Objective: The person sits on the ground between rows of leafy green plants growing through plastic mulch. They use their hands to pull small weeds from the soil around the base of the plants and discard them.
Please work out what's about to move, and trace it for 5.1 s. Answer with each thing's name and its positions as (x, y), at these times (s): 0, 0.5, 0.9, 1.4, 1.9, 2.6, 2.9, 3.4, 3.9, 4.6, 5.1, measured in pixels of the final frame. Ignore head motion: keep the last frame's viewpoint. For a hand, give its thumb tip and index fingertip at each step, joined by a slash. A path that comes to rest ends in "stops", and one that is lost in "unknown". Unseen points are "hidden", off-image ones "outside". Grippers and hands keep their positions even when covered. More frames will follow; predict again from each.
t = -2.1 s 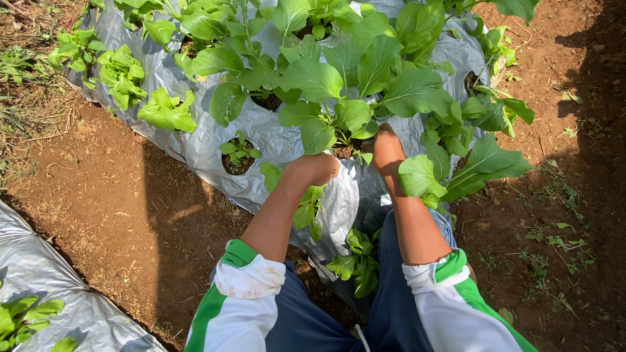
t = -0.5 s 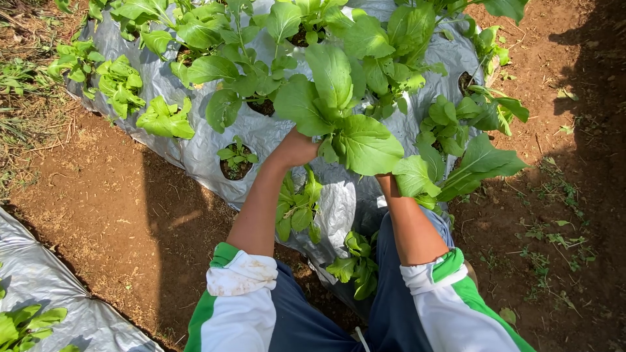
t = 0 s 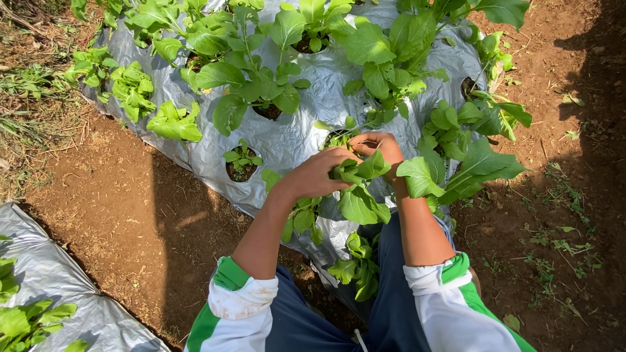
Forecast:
left hand: (356, 179)/(363, 160) (344, 213)/(362, 188) (344, 209)/(361, 189) (349, 208)/(364, 193) (347, 211)/(361, 194) (346, 210)/(361, 190) (345, 215)/(361, 193) (347, 210)/(360, 194) stops
right hand: (353, 146)/(352, 142) (364, 119)/(357, 117) (338, 134)/(336, 133) (338, 138)/(335, 138) (351, 119)/(350, 117) (368, 141)/(363, 140) (383, 119)/(382, 114) (354, 133)/(346, 135) (362, 119)/(355, 119) (351, 124)/(348, 124) (350, 126)/(345, 129)

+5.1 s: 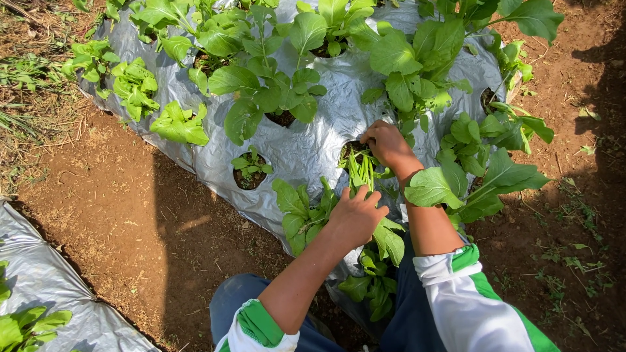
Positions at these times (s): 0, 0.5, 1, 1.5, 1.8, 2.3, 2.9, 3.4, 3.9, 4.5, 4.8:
large leafy green plant: (370, 199) (371, 199) (370, 203) (371, 203) (370, 204) (374, 211) (366, 218) (365, 217) (349, 207) (363, 199) (364, 197)
left hand: (367, 223)/(382, 210) (366, 224)/(381, 212) (367, 222)/(381, 211) (369, 223)/(383, 212) (369, 223)/(382, 212) (373, 226)/(388, 217) (314, 191)/(322, 162) (320, 191)/(327, 165) (309, 188)/(307, 170) (338, 199)/(336, 194) (339, 195)/(339, 192)
right hand: (369, 138)/(363, 140) (360, 138)/(360, 136) (349, 152)/(353, 154) (350, 147)/(349, 143) (348, 154)/(346, 152) (347, 167)/(343, 155) (340, 165)/(342, 156) (342, 159)/(344, 157) (323, 169)/(311, 139) (371, 142)/(364, 140) (365, 144)/(365, 134)

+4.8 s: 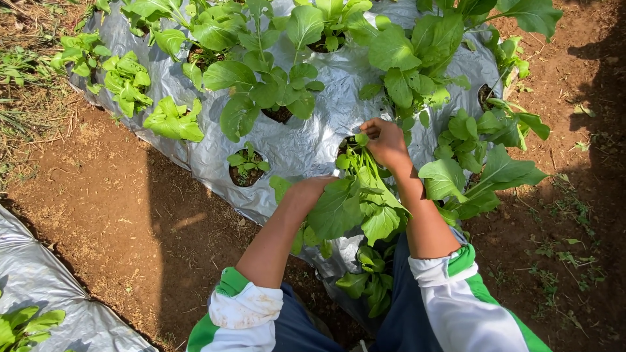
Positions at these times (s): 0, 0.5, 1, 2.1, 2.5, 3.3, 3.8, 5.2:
large leafy green plant: (362, 194) (362, 107) (365, 108) (364, 107) (363, 106) (366, 106) (358, 101) (349, 101)
left hand: (336, 192)/(336, 189) (341, 171)/(336, 162) (340, 162)/(336, 168) (338, 161)/(335, 171) (337, 160)/(336, 170) (330, 163)/(337, 157) stops
right hand: (363, 140)/(363, 130) (403, 141)/(406, 137) (364, 166)/(375, 154) (363, 170)/(380, 157) (381, 143)/(381, 143) (373, 171)/(370, 164) (373, 168)/(369, 161) (373, 159)/(367, 161)

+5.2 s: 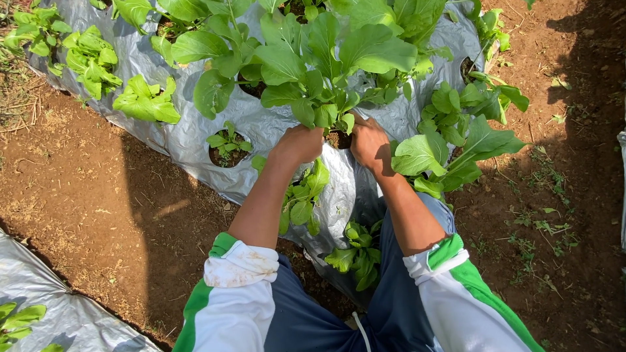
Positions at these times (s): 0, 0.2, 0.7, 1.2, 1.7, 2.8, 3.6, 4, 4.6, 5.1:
large leafy green plant: (331, 74) (329, 75) (319, 75) (313, 76) (315, 71) (331, 79) (331, 75) (330, 75) (331, 74) (336, 74)
left hand: (314, 142)/(321, 138) (314, 147)/(316, 144) (315, 144)/(307, 139) (316, 142)/(306, 134) (317, 142)/(307, 134) (315, 147)/(305, 138) (316, 153)/(307, 141) (318, 150)/(307, 138) (322, 145)/(306, 130) (322, 145)/(308, 139)
right hand: (357, 135)/(351, 137) (358, 137)/(352, 134) (354, 137)/(342, 131) (356, 136)/(346, 124) (335, 175)/(328, 172) (347, 128)/(356, 121) (348, 127)/(354, 122) (353, 134)/(360, 116) (354, 141)/(349, 121) (331, 156)/(344, 135)

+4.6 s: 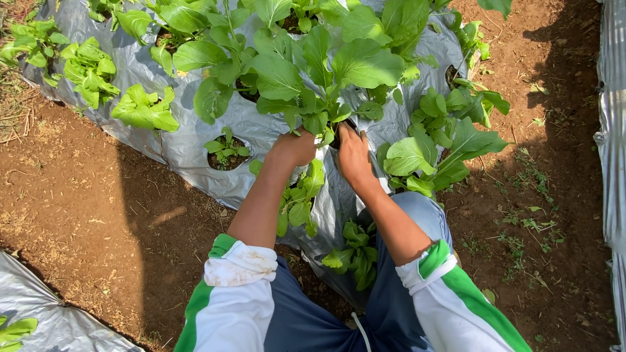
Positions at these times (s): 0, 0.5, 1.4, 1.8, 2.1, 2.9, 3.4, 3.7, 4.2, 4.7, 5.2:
large leafy green plant: (323, 78) (328, 78) (328, 80) (328, 77) (329, 77) (329, 77) (331, 78) (327, 80) (330, 89) stops
left hand: (316, 146)/(300, 133) (317, 145)/(303, 141) (311, 149)/(307, 147) (309, 148)/(305, 138) (309, 148)/(307, 139) (308, 144)/(309, 136) (309, 145)/(313, 136) (308, 147)/(310, 138) (323, 177)/(325, 164) (352, 231)/(358, 208) (364, 253)/(372, 243)
right hand: (347, 142)/(341, 123) (325, 157)/(337, 137) (328, 148)/(342, 125) (330, 155)/(344, 134) (320, 156)/(335, 138) (319, 159)/(330, 137) (317, 159)/(331, 136) (319, 159)/(331, 138) (326, 168)/(331, 144) (368, 206)/(374, 206) (420, 236)/(436, 244)

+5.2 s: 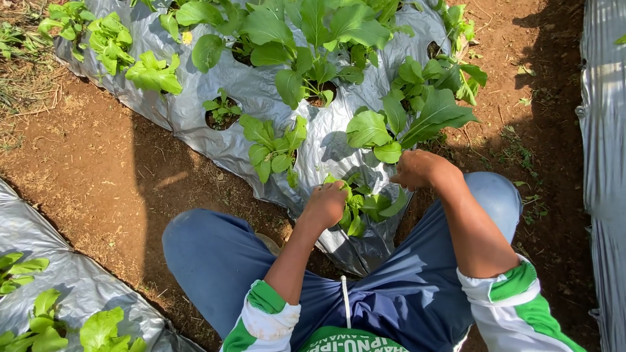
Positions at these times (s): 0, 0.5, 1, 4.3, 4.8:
left hand: (341, 200)/(350, 193) (347, 206)/(351, 207) (313, 200)/(320, 193) unknown
right hand: (390, 179)/(405, 187) (470, 132)/(478, 146) (449, 140)/(450, 143) unknown

